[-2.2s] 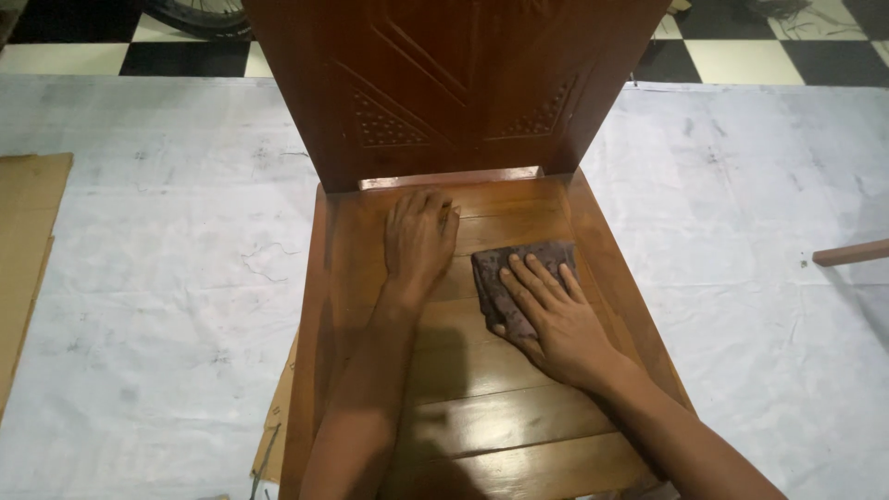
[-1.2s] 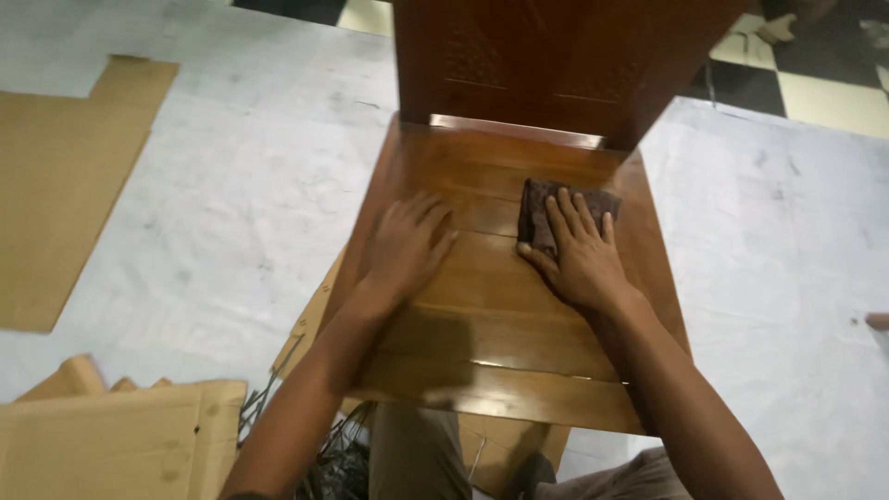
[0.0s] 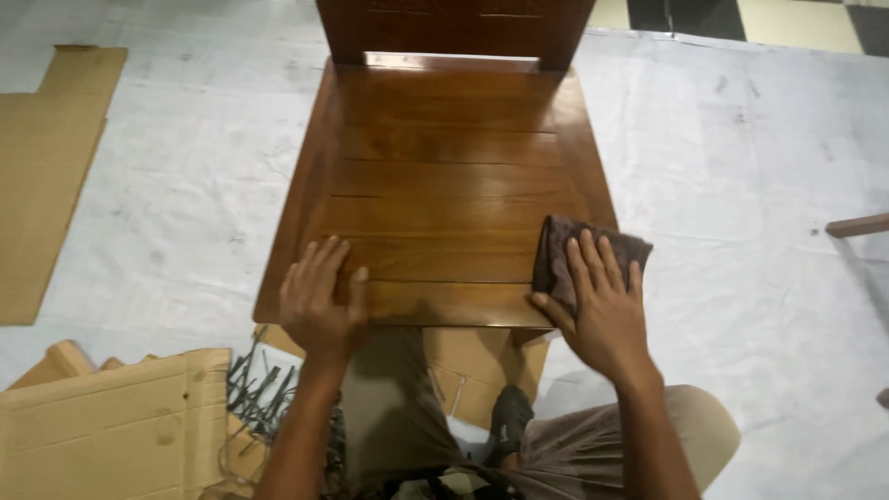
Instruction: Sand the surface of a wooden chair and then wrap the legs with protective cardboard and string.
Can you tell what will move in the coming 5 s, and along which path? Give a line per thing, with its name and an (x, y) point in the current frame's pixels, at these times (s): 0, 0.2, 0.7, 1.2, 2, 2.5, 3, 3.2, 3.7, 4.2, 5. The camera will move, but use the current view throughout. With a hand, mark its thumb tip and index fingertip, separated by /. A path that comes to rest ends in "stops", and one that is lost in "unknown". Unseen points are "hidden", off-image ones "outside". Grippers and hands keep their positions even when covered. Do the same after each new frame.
wooden chair: (447, 181) (447, 181) (447, 181) (447, 181) (447, 181) (447, 181) (445, 182) (446, 177) (436, 142) (417, 99) (421, 118)
dark maroon sanding pad: (589, 267) (569, 283) (382, 286) (318, 294) (455, 320) (413, 257) stops
flat cardboard mat: (465, 368) (465, 368) (465, 368) (465, 368) (465, 368) (465, 368) (465, 368) (465, 368) (395, 296) (387, 248) (404, 230)
left hand: (371, 268)/(351, 243) (366, 266)/(350, 245) (284, 324)/(274, 293) (220, 344)/(205, 321) (395, 342)/(391, 325) (362, 322)/(318, 307) (375, 322)/(309, 302) (377, 324)/(312, 299) (353, 266)/(298, 246) (314, 198)/(260, 177) (305, 193)/(250, 165)
right hand: (532, 301)/(567, 242) (524, 336)/(554, 268) (374, 339)/(338, 301) (290, 358)/(251, 343) (469, 338)/(458, 321) (490, 323)/(499, 313) (554, 307)/(597, 286) (556, 302)/(587, 295) (534, 279)/(563, 268) (482, 244)/(514, 236) (470, 291)/(497, 279)

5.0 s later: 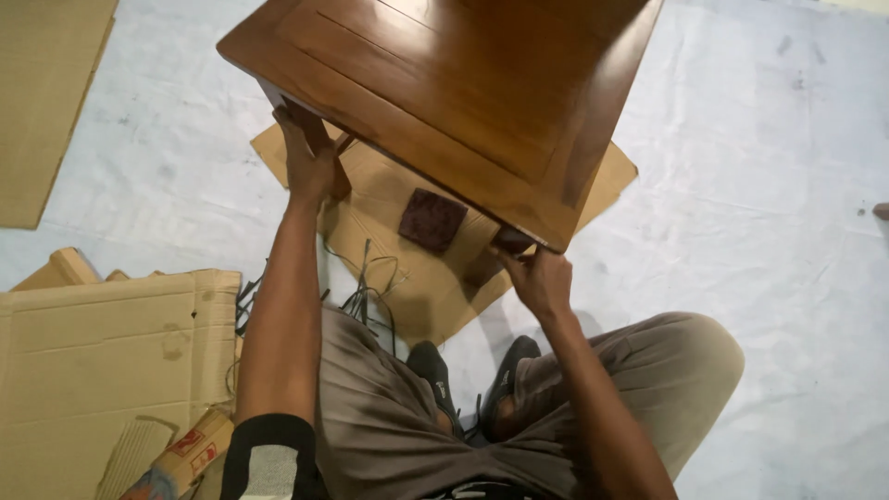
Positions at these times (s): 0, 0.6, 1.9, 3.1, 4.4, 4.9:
wooden chair: (458, 67) (472, 88) (482, 140) stops
flat cardboard mat: (431, 187) (410, 186) (398, 189) stops
curled printed cardboard strip: (174, 469) (174, 469) (174, 469) (135, 435) (465, 275) (460, 286)
tangled bunch of black strings: (250, 303) (250, 303) (288, 412) (238, 393) stops
left hand: (331, 141)/(276, 106) (326, 147)/(306, 119) (381, 366)/(361, 337) (141, 414)/(148, 409) (468, 259)/(442, 238) (390, 273)/(386, 264)
right hand: (498, 254)/(526, 244) (486, 265)/(518, 256) (443, 370)/(444, 357) (419, 352)/(416, 343) (480, 287)/(501, 258) (464, 299)/(505, 262)

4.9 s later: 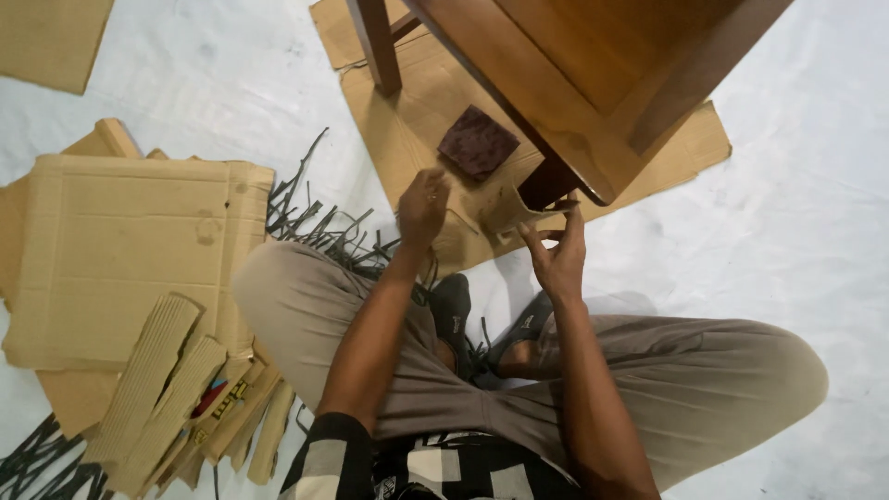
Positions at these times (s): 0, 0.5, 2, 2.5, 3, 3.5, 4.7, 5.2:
curled printed cardboard strip: (517, 211) (523, 205) (521, 187) stops
black tie string: hidden hidden hidden hidden hidden hidden (317, 258) (268, 179)
tangled bunch of black strings: (326, 236) (326, 236) (326, 236) (339, 302) (348, 300) (327, 248) (285, 240) (359, 178)
left hand: (447, 187)/(444, 177) (429, 225)/(430, 218) (406, 205)/(418, 167) (410, 309)/(412, 292) (430, 353)/(447, 349) (388, 270)/(392, 252) (328, 250)/(321, 256) (278, 185)/(277, 190)
right hand: (522, 223)/(572, 191) (510, 223)/(561, 195) (490, 267)/(507, 255) (490, 263)/(486, 243) (492, 266)/(489, 249) (558, 341)/(553, 322) (485, 251)/(484, 242) (484, 246)/(485, 240)

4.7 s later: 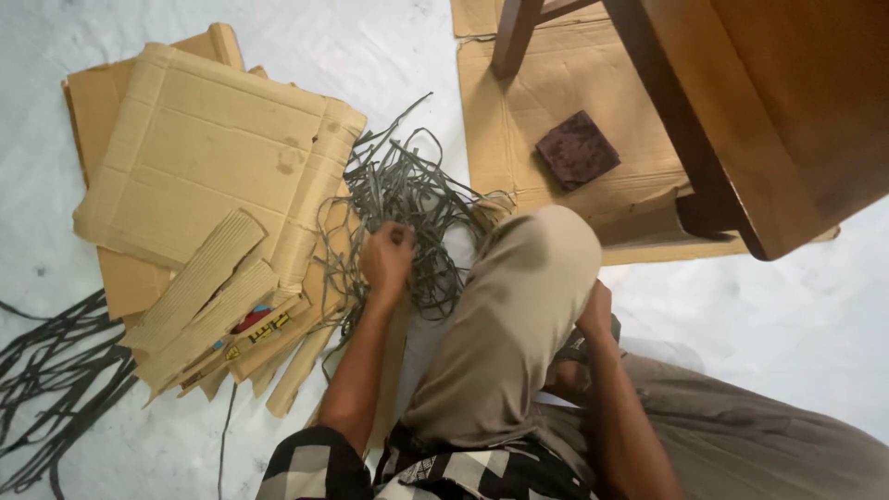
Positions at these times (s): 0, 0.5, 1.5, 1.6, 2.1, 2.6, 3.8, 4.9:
curled printed cardboard strip: (642, 221) (642, 221) (650, 225) (649, 234) (667, 229) (663, 226) (674, 231) (679, 227)
black tie string: (397, 236) (390, 148) (679, 264) (684, 266) (697, 253) (799, 221) (688, 243) (669, 238)
tangled bunch of black strings: (410, 222) (744, 233) stops
left hand: (411, 230)/(402, 234) (400, 157)/(393, 161) (639, 266)/(632, 233) (649, 253)/(658, 191) (688, 240)/(677, 233) (682, 246)/(669, 201) (667, 198)/(666, 218) (660, 229)/(656, 228)
right hand: (566, 275)/(565, 265) (573, 272)/(573, 265) (688, 284)/(701, 265) (690, 282)/(720, 250) (685, 250)/(704, 258) (804, 248)/(803, 231) (673, 231)/(684, 253) (665, 248)/(690, 236)

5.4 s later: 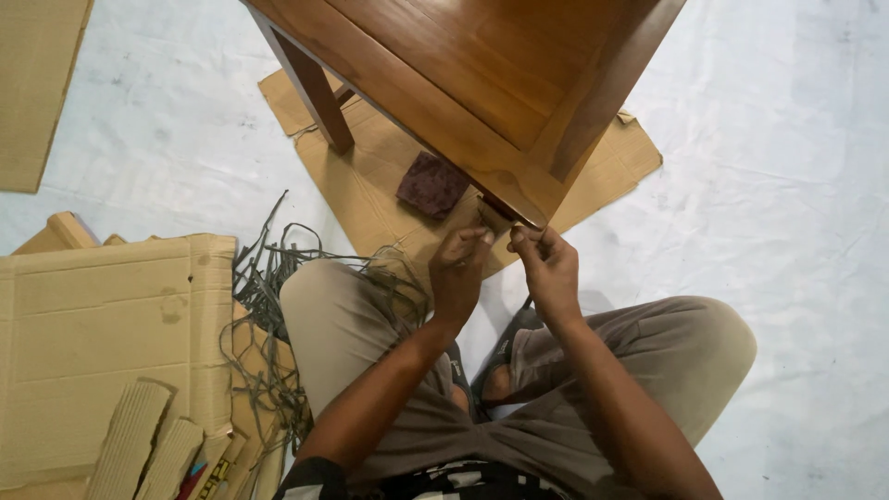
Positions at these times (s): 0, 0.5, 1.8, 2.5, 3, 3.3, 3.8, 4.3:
left hand: (489, 239)/(486, 234) (495, 244)/(496, 245) (478, 247)/(488, 251) (472, 229)/(480, 232) (487, 237)/(491, 235) (488, 238)/(493, 232) (491, 254)/(490, 242) (483, 246)/(483, 242)
right hand: (515, 236)/(514, 237) (494, 258)/(493, 260) (501, 245)/(502, 250) (498, 244)/(497, 241) (501, 243)/(506, 247) (500, 241)/(501, 246) (502, 247)/(498, 243) (520, 241)/(519, 236)

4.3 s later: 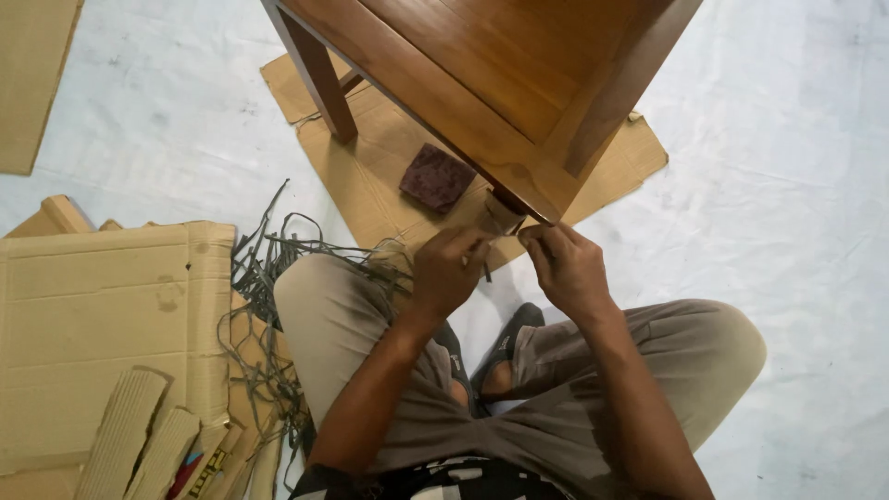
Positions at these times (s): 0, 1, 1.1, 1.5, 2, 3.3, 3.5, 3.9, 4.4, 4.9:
left hand: (489, 245)/(489, 240) (481, 242)/(494, 238) (477, 239)/(491, 234) (467, 223)/(485, 220) (490, 250)/(498, 245) (506, 229)/(507, 236) (505, 228)/(506, 234) (501, 229)/(500, 234) (494, 237)/(493, 238) (500, 238)/(496, 231)
right hand: (526, 240)/(526, 235) (532, 245)/(527, 239) (534, 243)/(529, 237) (538, 230)/(537, 229) (511, 242)/(507, 234) (512, 245)/(508, 243) (516, 242)/(516, 242) (514, 239)/(513, 235) (507, 244)/(503, 235) (501, 248)/(501, 237)

